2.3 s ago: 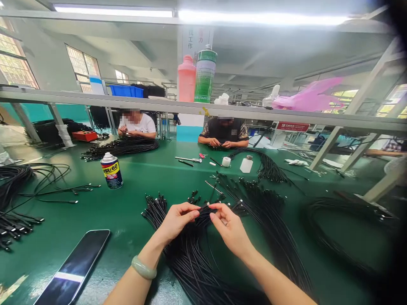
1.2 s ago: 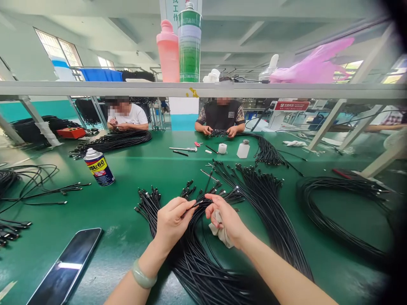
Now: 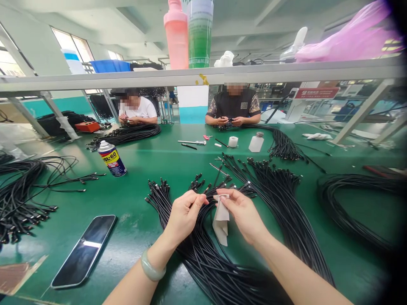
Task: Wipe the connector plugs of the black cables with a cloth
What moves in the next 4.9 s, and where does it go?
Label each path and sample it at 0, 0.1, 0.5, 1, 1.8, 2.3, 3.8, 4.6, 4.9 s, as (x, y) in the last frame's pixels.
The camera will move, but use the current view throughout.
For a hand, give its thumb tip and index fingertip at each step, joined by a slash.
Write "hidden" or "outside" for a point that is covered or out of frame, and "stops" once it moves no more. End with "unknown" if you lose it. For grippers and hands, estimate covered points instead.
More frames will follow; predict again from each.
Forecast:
light grey cloth: (221, 220) (225, 211) (232, 215) (223, 212) (226, 210) (225, 212) (225, 220) (222, 220) (220, 220)
black cable with plug: (207, 199) (209, 201) (208, 194) (210, 202) (211, 200) (211, 203) (215, 204) stops
left hand: (204, 196)/(208, 206) (205, 196)/(209, 207) (210, 197)/(208, 194) (214, 202)/(211, 210) (214, 204)/(213, 211) (214, 207)/(213, 213) stops
right hand: (220, 195)/(220, 193) (222, 193)/(222, 192) (232, 184)/(232, 198) (220, 198)/(222, 197) (229, 192)/(220, 196) (222, 197)/(220, 197) (222, 200)/(223, 201) (221, 205)/(227, 207) (221, 208)/(227, 206)

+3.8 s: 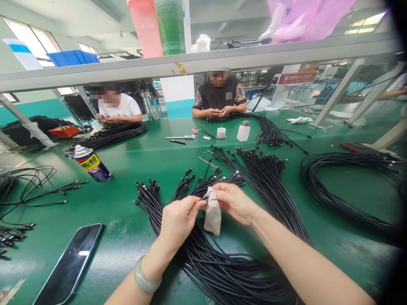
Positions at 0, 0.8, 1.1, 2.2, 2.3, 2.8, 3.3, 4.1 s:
light grey cloth: (212, 213) (209, 215) (207, 214) (209, 216) (208, 217) (208, 217) (207, 208) (215, 224)
black cable with plug: (203, 198) (203, 200) (203, 200) (205, 202) (204, 202) (204, 201) (196, 192) (193, 187)
left hand: (202, 202)/(200, 205) (203, 204)/(202, 205) (202, 204)/(202, 206) (203, 206)/(202, 206) (203, 206)/(202, 206) (202, 206)/(202, 205) (195, 195)/(196, 197) (191, 189)/(192, 195)
right hand: (208, 194)/(210, 195) (208, 200)/(214, 200) (208, 202)/(214, 200) (210, 204)/(215, 202) (210, 205)/(215, 203) (210, 204)/(215, 203) (208, 195)/(213, 197) (209, 214)/(217, 210)

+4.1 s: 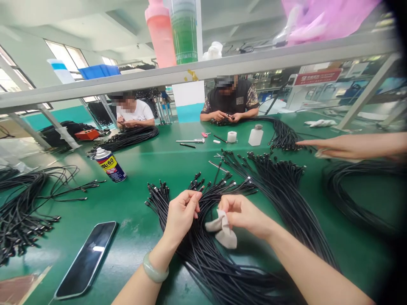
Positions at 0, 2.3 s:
light grey cloth: (223, 230) (281, 280)
black cable with plug: (201, 191) (178, 179)
left hand: (198, 193)/(199, 199) (180, 184)/(185, 184)
right hand: (217, 220)/(225, 217) (300, 263)/(308, 283)

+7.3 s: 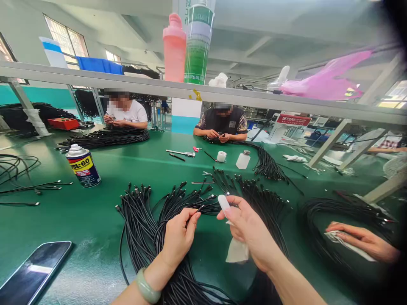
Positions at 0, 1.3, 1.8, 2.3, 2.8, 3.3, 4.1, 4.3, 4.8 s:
light grey cloth: (237, 249) (222, 245) (220, 244) (220, 244) (220, 244) (220, 244) (220, 244) (221, 256) (224, 259)
black cable with plug: (199, 209) (205, 216) stops
small white lighter: (225, 204) (210, 213) (209, 213) (210, 213) (210, 212) (210, 212) (214, 210) (217, 210) (219, 211)
left hand: (197, 214)/(199, 216) (204, 217)/(202, 222) stops
right hand: (227, 207)/(225, 203) (216, 219)/(218, 216) (215, 218)/(218, 215) (215, 217)/(218, 216) (215, 218)/(217, 216) (214, 217)/(217, 214) (219, 212)/(218, 210) (223, 214)/(217, 209) (223, 217)/(217, 211)

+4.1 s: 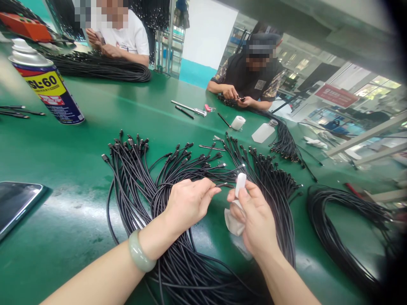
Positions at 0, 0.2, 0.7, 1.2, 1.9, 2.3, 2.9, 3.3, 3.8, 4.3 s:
light grey cloth: (234, 223) (233, 236) (237, 240) (238, 239) (235, 236) (234, 225) (235, 225) (233, 226) (229, 226) (228, 225)
small white lighter: (240, 185) (245, 185) (247, 188) (252, 190) (242, 190) (247, 192) (248, 192) (242, 188) (233, 188) (233, 186)
right hand: (241, 187)/(237, 183) (244, 189)/(236, 182) (243, 192)/(237, 184) (244, 193)/(245, 192) (242, 189)/(238, 185) (253, 190)/(244, 180) (253, 182)/(244, 196) (242, 187)/(241, 184) (235, 187)/(235, 188) (235, 185)/(236, 186)

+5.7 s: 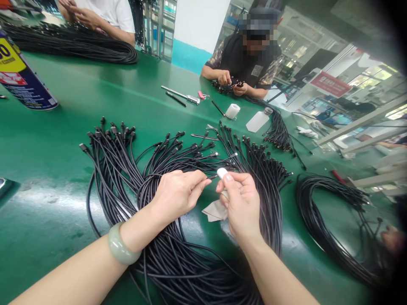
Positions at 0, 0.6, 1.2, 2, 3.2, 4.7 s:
light grey cloth: (216, 210) (214, 212) (214, 211) (215, 215) (220, 210) (224, 208)
small white lighter: (223, 175) (219, 174) (220, 174) (221, 175) (225, 180) (234, 176)
right hand: (227, 174)/(229, 177) (222, 173)/(225, 177) (223, 174)/(225, 178) (225, 175)/(227, 179) (228, 174)/(225, 177) (237, 172)/(234, 175)

